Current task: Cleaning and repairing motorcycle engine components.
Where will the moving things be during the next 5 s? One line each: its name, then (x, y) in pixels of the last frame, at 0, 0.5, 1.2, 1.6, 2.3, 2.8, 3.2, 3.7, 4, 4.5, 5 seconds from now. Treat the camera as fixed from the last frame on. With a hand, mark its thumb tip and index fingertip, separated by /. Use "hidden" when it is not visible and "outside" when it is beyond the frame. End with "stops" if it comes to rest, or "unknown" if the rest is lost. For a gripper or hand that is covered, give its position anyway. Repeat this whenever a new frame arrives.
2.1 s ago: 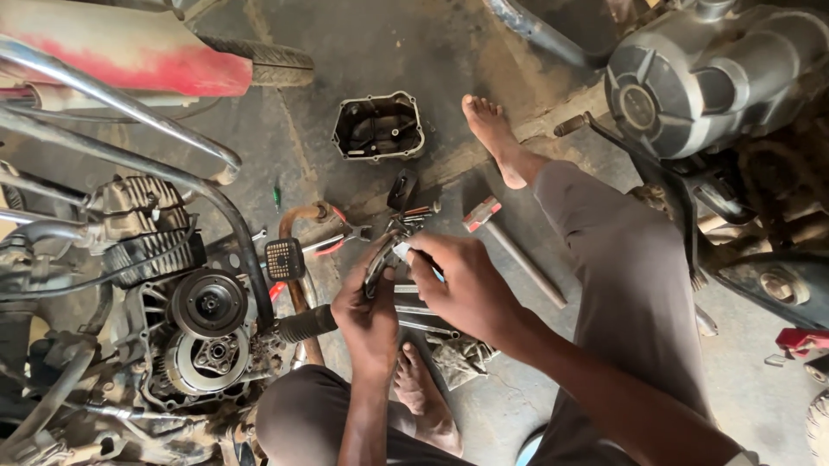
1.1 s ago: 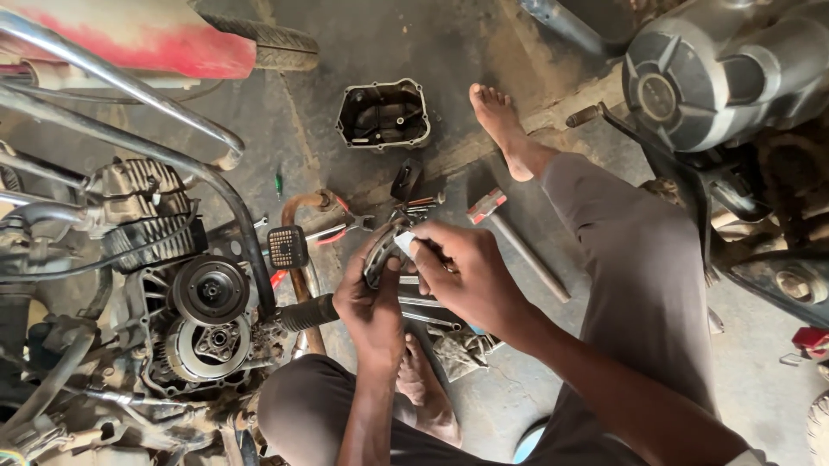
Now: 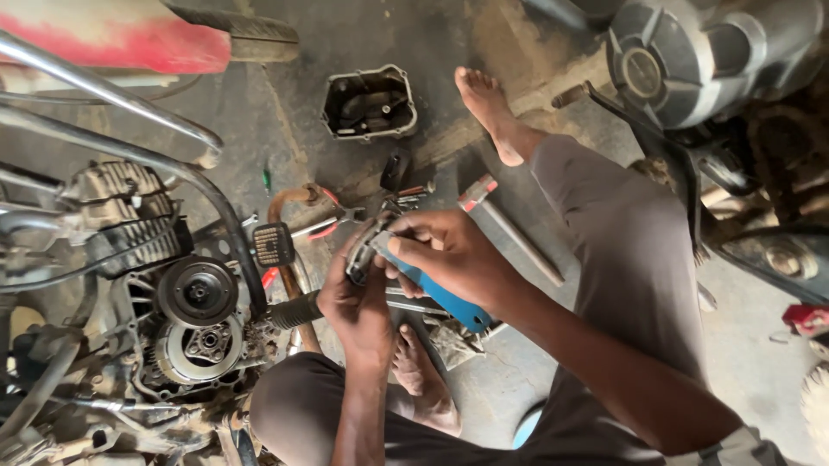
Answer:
curved metal engine part: (367, 247) (370, 243) (372, 242) (373, 242) (374, 237) (373, 237) (375, 235) (378, 235) (378, 233) (378, 234) (372, 236)
blue utility knife: (434, 287) (435, 287) (433, 283) (437, 283) (436, 245) (432, 254) (432, 248) (433, 269) (432, 273) (430, 254) (427, 252)
left hand: (386, 257)/(374, 224) (387, 253)/(377, 222) (387, 253)/(377, 221) (388, 252)/(378, 221) (392, 247)/(375, 215) (391, 246)/(373, 213) stops
right hand: (391, 249)/(382, 255) (396, 246)/(390, 243) (393, 245)/(387, 248) (394, 245)/(388, 244) (402, 227)/(399, 224) (401, 237)/(400, 222) (403, 231)/(402, 220) (401, 233)/(401, 230) (401, 231)/(397, 231) (399, 231)/(397, 218) (397, 232)/(397, 218)

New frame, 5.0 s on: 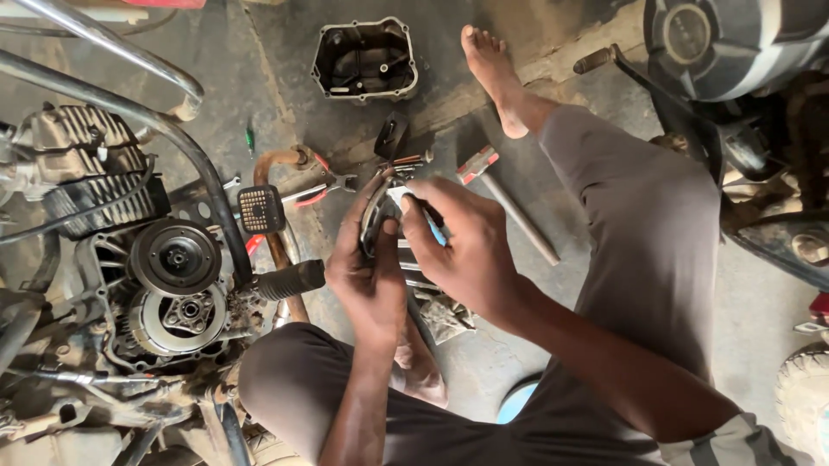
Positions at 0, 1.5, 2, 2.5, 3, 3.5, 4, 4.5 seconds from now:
blue utility knife: (437, 233) (436, 228) (435, 259) (435, 261) (439, 262) (445, 227) (438, 238) (438, 236)
right hand: (404, 210)/(404, 193) (406, 202)/(407, 187) (403, 212)/(401, 208) (404, 204)/(400, 208) (406, 204)/(401, 203) (401, 232)/(397, 213) (409, 215)/(406, 198) (404, 219)/(401, 203)

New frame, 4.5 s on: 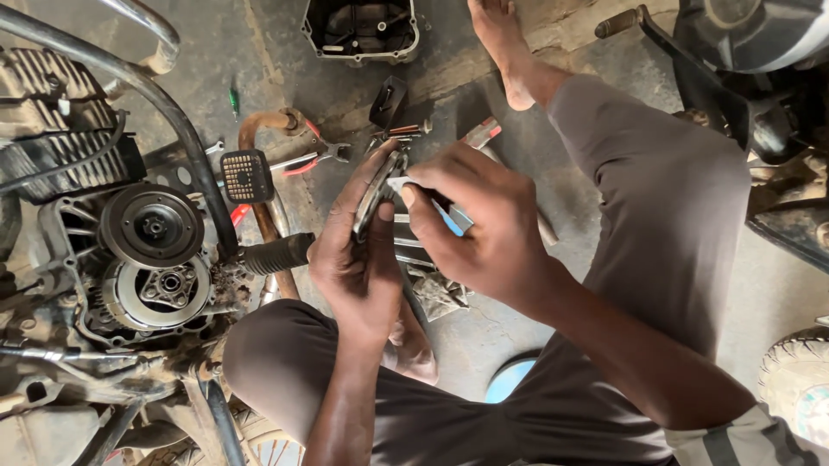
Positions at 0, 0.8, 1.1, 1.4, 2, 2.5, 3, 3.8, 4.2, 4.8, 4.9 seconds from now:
blue utility knife: (448, 217) (457, 240) (449, 255) (452, 254) (460, 254) (456, 249) (456, 254) (467, 244) (449, 245) (463, 238) (465, 249)
left hand: (385, 205)/(377, 155) (391, 202)/(380, 157) (394, 203)/(382, 159) (394, 202)/(382, 158) (396, 202)/(386, 164) (396, 199)/(385, 156) (396, 200)/(385, 158) (406, 202)/(388, 163) (405, 209)/(393, 161) (417, 209)/(400, 162) (415, 209)/(404, 167)
right hand: (411, 197)/(408, 178) (413, 197)/(404, 194) (406, 200)/(398, 202) (409, 197)/(400, 195) (408, 196)/(401, 198) (411, 191)/(398, 194) (407, 194)/(400, 200) (423, 180)/(411, 183) (406, 202)/(406, 198) (423, 188)/(424, 187) (421, 189)/(421, 187)

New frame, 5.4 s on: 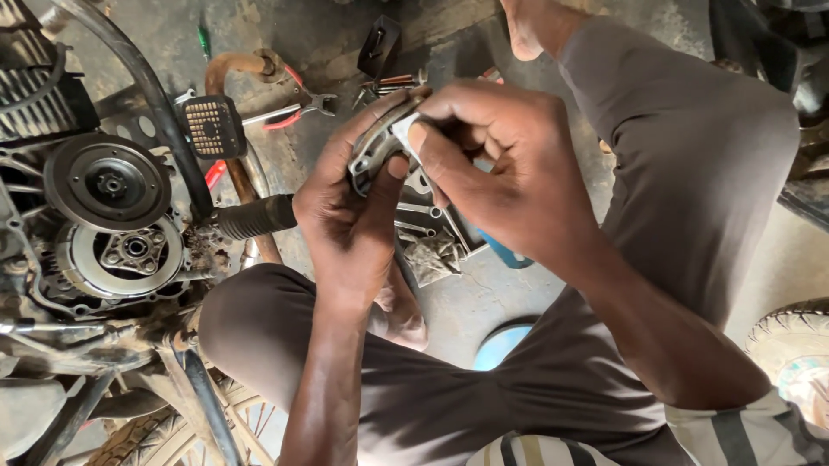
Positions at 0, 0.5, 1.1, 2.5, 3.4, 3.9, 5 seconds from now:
blue utility knife: (466, 201) (468, 190) (453, 168) (432, 190) (433, 191) (440, 189) (439, 186)
left hand: (402, 160)/(391, 115) (394, 157)/(389, 110) (393, 158)/(378, 109) (380, 158)/(381, 108) (389, 155)/(385, 108) (390, 157)/(388, 109) (382, 166)/(379, 105)
right hand: (412, 138)/(409, 136) (425, 127)/(424, 129) (405, 132)/(412, 130) (400, 155)/(402, 149) (391, 152)/(397, 148) (393, 150)/(394, 132) (390, 157)/(390, 140)

